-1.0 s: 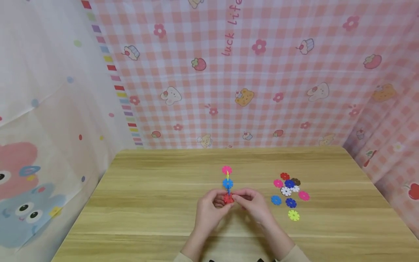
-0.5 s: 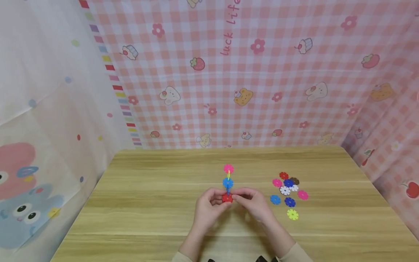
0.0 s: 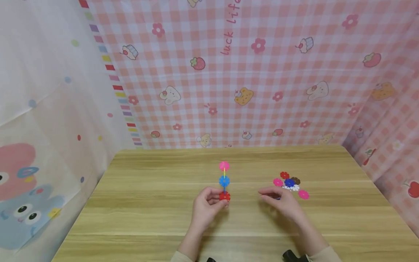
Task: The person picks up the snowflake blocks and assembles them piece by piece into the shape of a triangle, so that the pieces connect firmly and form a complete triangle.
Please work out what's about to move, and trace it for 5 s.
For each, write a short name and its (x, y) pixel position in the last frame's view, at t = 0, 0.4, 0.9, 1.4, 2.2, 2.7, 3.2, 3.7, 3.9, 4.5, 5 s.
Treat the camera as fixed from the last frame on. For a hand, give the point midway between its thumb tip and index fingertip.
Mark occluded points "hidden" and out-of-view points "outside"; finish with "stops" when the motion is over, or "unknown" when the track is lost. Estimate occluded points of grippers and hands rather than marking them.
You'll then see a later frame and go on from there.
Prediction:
yellow snowflake block: (293, 214) (293, 214) (293, 214) (294, 214) (293, 213) (261, 205) (241, 201) (237, 200) (236, 200) (236, 198) (237, 196)
right hand: (257, 192) (281, 200) (287, 209) (288, 212) (287, 208) (259, 201) (241, 198) (237, 199) (236, 199) (236, 197) (239, 195)

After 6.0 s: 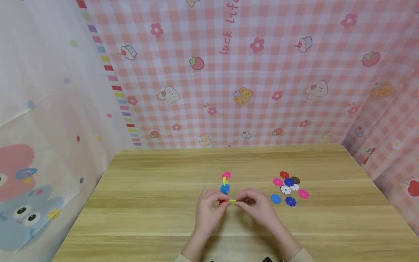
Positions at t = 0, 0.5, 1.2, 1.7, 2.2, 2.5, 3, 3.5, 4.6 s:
pink snowflake block: (303, 194) (303, 194) (303, 194) (303, 194) (306, 194) (305, 195) (282, 195) (245, 197) (236, 201)
right hand: (234, 198) (258, 193) (296, 190) (297, 191) (299, 191) (299, 191) (277, 190) (242, 192) (234, 195)

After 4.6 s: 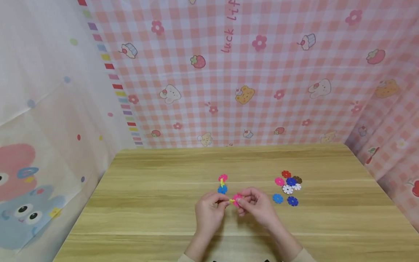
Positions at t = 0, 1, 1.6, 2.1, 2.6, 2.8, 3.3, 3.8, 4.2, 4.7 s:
light blue snowflake block: (278, 198) (278, 198) (278, 198) (278, 198) (278, 198) (278, 198) (278, 198) (278, 199) (283, 197) (268, 196)
right hand: (235, 195) (236, 191) (234, 192) (247, 187) (277, 189) (287, 193) (285, 195) (272, 195) (276, 192) (263, 190)

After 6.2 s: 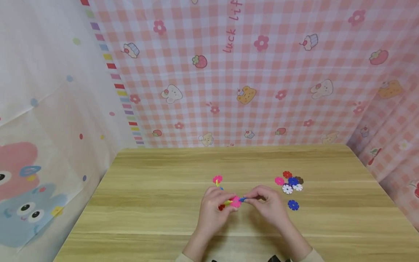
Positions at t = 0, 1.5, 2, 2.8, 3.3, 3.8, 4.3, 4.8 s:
multicolored snowflake block chain: (220, 187) (214, 185) stops
yellow snowflake block: (228, 203) (221, 204) stops
dark blue snowflake block: (293, 181) (293, 181) (293, 181) (293, 181) (293, 181) (298, 178) (263, 191) (247, 198)
right hand: (243, 196) (239, 197) (263, 184) (289, 176) (287, 179) (291, 176) (259, 188) (244, 196)

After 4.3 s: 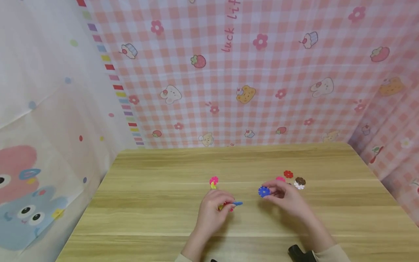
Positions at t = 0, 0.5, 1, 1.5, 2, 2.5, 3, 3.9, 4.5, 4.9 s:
multicolored snowflake block chain: (213, 186) (214, 187) (212, 186) (210, 185) (215, 184) (221, 182) (208, 188) (205, 191) stops
yellow snowflake block: (221, 207) (221, 208) (221, 206) (221, 204) (221, 202) (226, 194) hidden hidden hidden hidden
pink snowflake block: (231, 209) (231, 209) (230, 205) (229, 202) (228, 199) (233, 195) hidden hidden hidden hidden
light blue snowflake block: (238, 203) (238, 203) (237, 204) (235, 201) (236, 202) (240, 196) (229, 205) stops
dark blue snowflake block: (264, 191) (247, 199) (245, 200) (242, 200) (243, 201) (248, 197) (235, 205) stops
left hand: (234, 200) (234, 200) (233, 199) (231, 197) (230, 196) (227, 193) (233, 200) (234, 202) stops
right hand: (260, 188) (244, 196) (243, 200) (241, 197) (242, 196) (247, 192) (238, 198) (278, 182) (296, 177) (294, 178)

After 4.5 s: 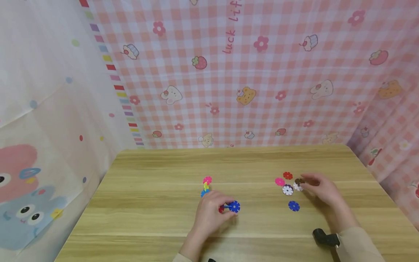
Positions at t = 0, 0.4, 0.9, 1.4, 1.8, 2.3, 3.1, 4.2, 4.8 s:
multicolored snowflake block chain: (205, 192) (206, 193) (205, 192) (205, 192) (205, 193) (205, 194) (204, 195) (220, 184) (218, 192)
yellow snowflake block: hidden hidden hidden hidden hidden hidden hidden (225, 191) (228, 204)
pink snowflake block: hidden hidden hidden hidden hidden hidden hidden (233, 192) (236, 202)
light blue snowflake block: (227, 206) (228, 206) (227, 206) (227, 206) (227, 206) (228, 207) (230, 207) (241, 193) (244, 201)
dark blue snowflake block: (234, 207) (235, 207) (235, 207) (234, 207) (234, 206) (236, 206) (237, 207) (249, 193) (251, 199)
brown snowflake block: (299, 181) (300, 181) (304, 183) (306, 183) (287, 189) (252, 203) (244, 206) (256, 194) (259, 198)
left hand: (234, 203) (235, 204) (234, 203) (234, 203) (234, 203) (235, 203) (237, 203) (219, 189) (208, 183)
right hand: (295, 178) (293, 179) (294, 182) (300, 179) (284, 185) (252, 199) (244, 204) (256, 194) (258, 195)

